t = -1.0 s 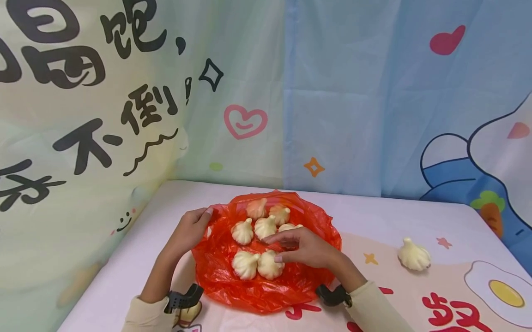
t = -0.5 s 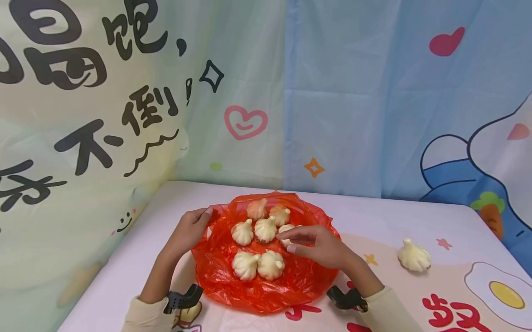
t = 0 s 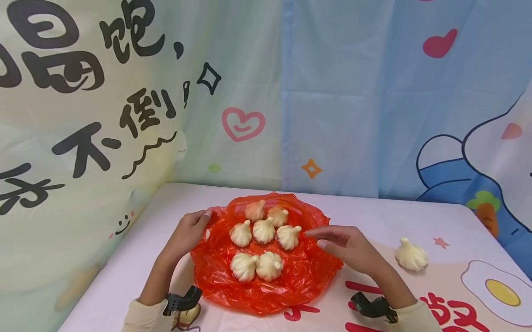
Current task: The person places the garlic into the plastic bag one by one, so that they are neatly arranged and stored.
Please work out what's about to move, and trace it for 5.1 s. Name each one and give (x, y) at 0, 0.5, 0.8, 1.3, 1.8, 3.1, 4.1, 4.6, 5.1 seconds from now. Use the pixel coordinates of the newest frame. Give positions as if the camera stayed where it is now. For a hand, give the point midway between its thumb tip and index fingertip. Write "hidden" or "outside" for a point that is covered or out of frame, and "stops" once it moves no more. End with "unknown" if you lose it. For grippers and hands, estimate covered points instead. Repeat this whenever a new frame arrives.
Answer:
white garlic bulb: (411, 256) (411, 256) (411, 256) (411, 256) (411, 256) (400, 242) (349, 243) (324, 247) (302, 249)
right hand: (317, 236) (351, 228) (372, 221) (407, 217) (399, 229) (400, 220) (347, 223) (324, 228) (300, 233)

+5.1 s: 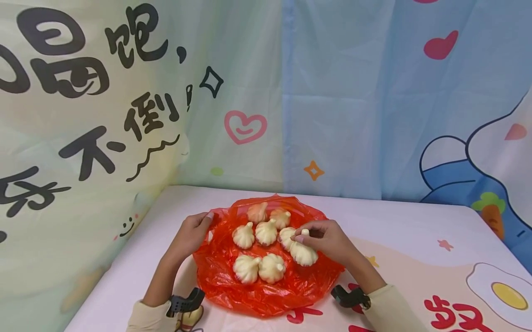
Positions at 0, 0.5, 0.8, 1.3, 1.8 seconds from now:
white garlic bulb: (303, 251) (294, 249) (292, 247) (291, 253) (292, 257)
right hand: (302, 235) (291, 233) (291, 232) (289, 235) (288, 241)

